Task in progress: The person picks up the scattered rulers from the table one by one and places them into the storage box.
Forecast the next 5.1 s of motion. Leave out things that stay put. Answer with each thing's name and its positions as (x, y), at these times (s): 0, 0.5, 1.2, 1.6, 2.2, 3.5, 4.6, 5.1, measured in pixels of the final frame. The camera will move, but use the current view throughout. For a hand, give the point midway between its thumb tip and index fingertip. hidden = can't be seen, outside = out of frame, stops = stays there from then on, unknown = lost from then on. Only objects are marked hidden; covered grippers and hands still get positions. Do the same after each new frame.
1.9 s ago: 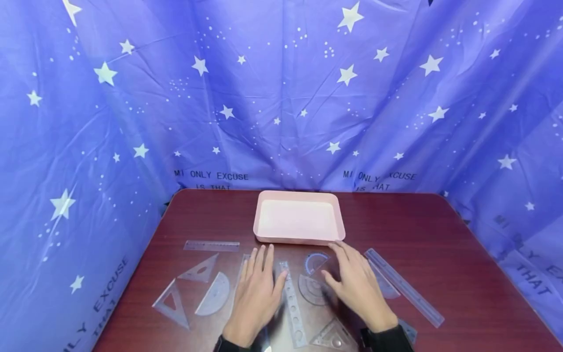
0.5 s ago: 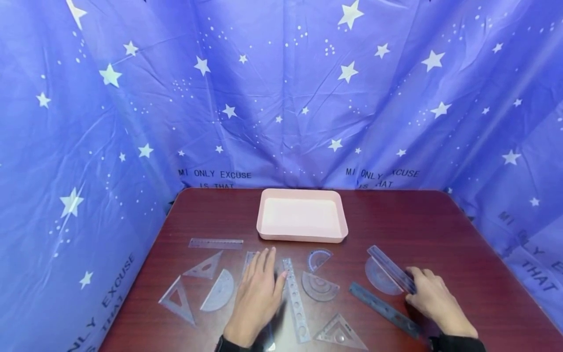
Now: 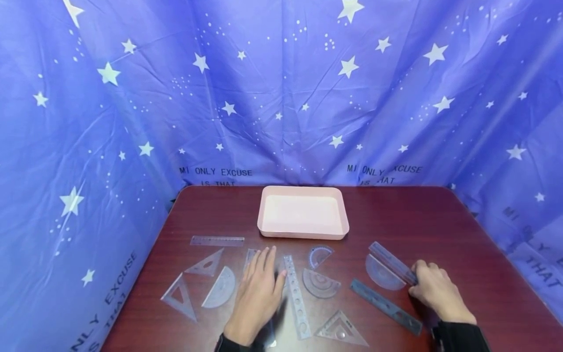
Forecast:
long clear ruler: (407, 277) (410, 275) (358, 270) (322, 271) (314, 270) (286, 211) (301, 224) (300, 226)
left hand: (282, 260) (281, 261) (290, 259) (308, 264) (310, 266) (293, 206) (306, 220) (303, 213)
right hand: (419, 284) (420, 281) (365, 269) (333, 276) (320, 279) (377, 287) (386, 302) (386, 305)

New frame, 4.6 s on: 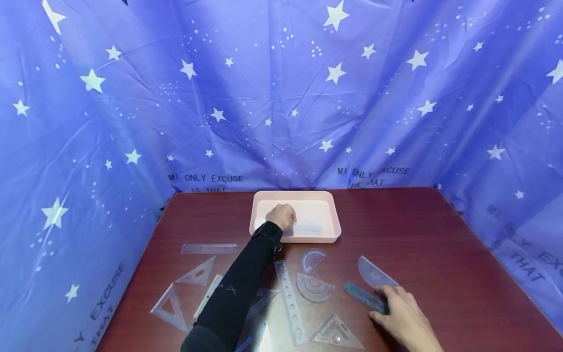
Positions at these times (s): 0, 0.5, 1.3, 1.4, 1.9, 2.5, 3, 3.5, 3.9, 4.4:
teal ruler: (373, 303) (374, 304) (371, 304) (370, 304) (373, 292) (348, 280) (337, 279) (336, 278) (334, 276) (315, 253)
left hand: (297, 223) (295, 216) (293, 209) (294, 209) (295, 229) (319, 258) (333, 272) (329, 273) (327, 270) (313, 243)
right hand: (377, 302) (377, 306) (378, 307) (378, 306) (377, 292) (349, 276) (337, 275) (335, 275) (335, 277) (346, 291)

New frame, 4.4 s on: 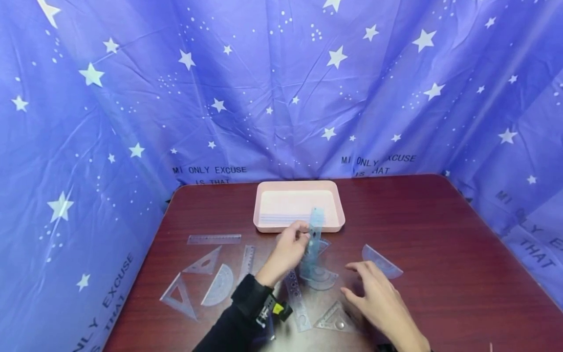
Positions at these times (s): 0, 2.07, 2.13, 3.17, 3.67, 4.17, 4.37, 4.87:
teal ruler: (313, 243) (302, 202) (302, 202) (289, 201) stops
clear stencil ruler with circular holes: (296, 296) (294, 284) (293, 284) (296, 280) (313, 264) (312, 258) stops
left hand: (316, 233) (302, 200) (302, 200) (314, 184) (295, 213) (304, 248) (310, 254) (311, 257)
right hand: (349, 280) (300, 296) (300, 296) (306, 292) (324, 278) (321, 270) (319, 270) (315, 267)

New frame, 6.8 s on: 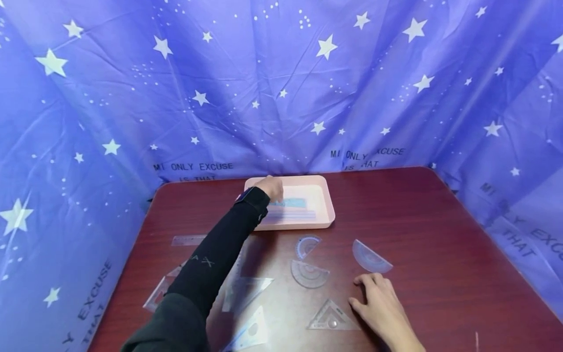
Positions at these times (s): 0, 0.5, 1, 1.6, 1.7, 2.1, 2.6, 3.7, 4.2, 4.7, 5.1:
clear solid protractor: (370, 258) (370, 258) (370, 258) (365, 256) (365, 256) (363, 254) (363, 254) (347, 255) (319, 257) (318, 255) (304, 234)
left hand: (283, 201) (283, 203) (284, 194) (290, 201) (290, 205) (283, 226) (283, 244) (299, 259) (314, 254) (312, 248) (296, 216)
right hand: (357, 293) (359, 293) (358, 293) (367, 270) (371, 262) (373, 260) (374, 261) (355, 261) (326, 262) (324, 258) (344, 266)

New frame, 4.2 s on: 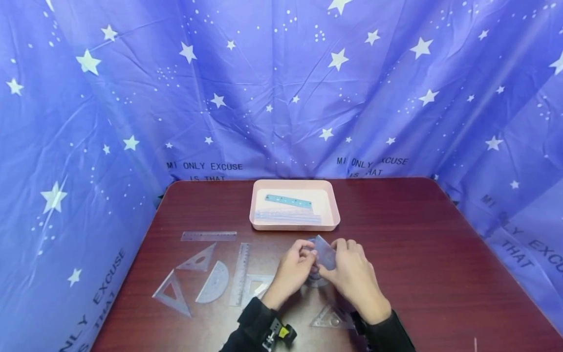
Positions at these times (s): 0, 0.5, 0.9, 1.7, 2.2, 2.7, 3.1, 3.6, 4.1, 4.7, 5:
clear solid protractor: (326, 253) (326, 251) (314, 230) (288, 207) (287, 213) stops
clear set square with protractor markings: (331, 318) (331, 318) (331, 318) (331, 318) (331, 318) (331, 318) (328, 317) (329, 318) (330, 312) (336, 295) (329, 274)
left hand: (321, 252) (319, 246) (305, 216) (277, 198) (272, 204) (288, 195) (297, 205) (284, 227) (286, 244) (293, 254) (307, 262)
right hand: (332, 259) (330, 256) (349, 265) (369, 291) (369, 294) (360, 291) (337, 306) (336, 315) (341, 315) (342, 295) (335, 275)

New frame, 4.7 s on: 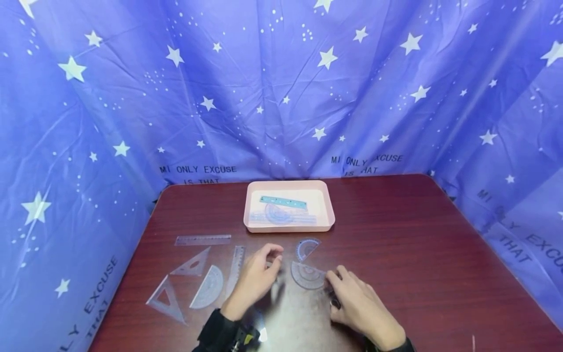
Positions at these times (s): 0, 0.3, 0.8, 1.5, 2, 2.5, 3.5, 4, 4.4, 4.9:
clear set square with protractor markings: (331, 296) (323, 275) (304, 264) (290, 237) (269, 207) (278, 213) stops
short clear ruler with wavy edge: (236, 271) (236, 271) (236, 271) (236, 271) (236, 271) (236, 271) (236, 271) (241, 251) stops
left hand: (286, 256) (300, 264) (306, 259) (290, 231) (269, 204) (274, 205) (263, 213) (247, 251) (242, 258) (247, 246)
right hand: (336, 296) (329, 277) (309, 263) (326, 266) (340, 296) (341, 302) (338, 290) (325, 278) (323, 277) (315, 269)

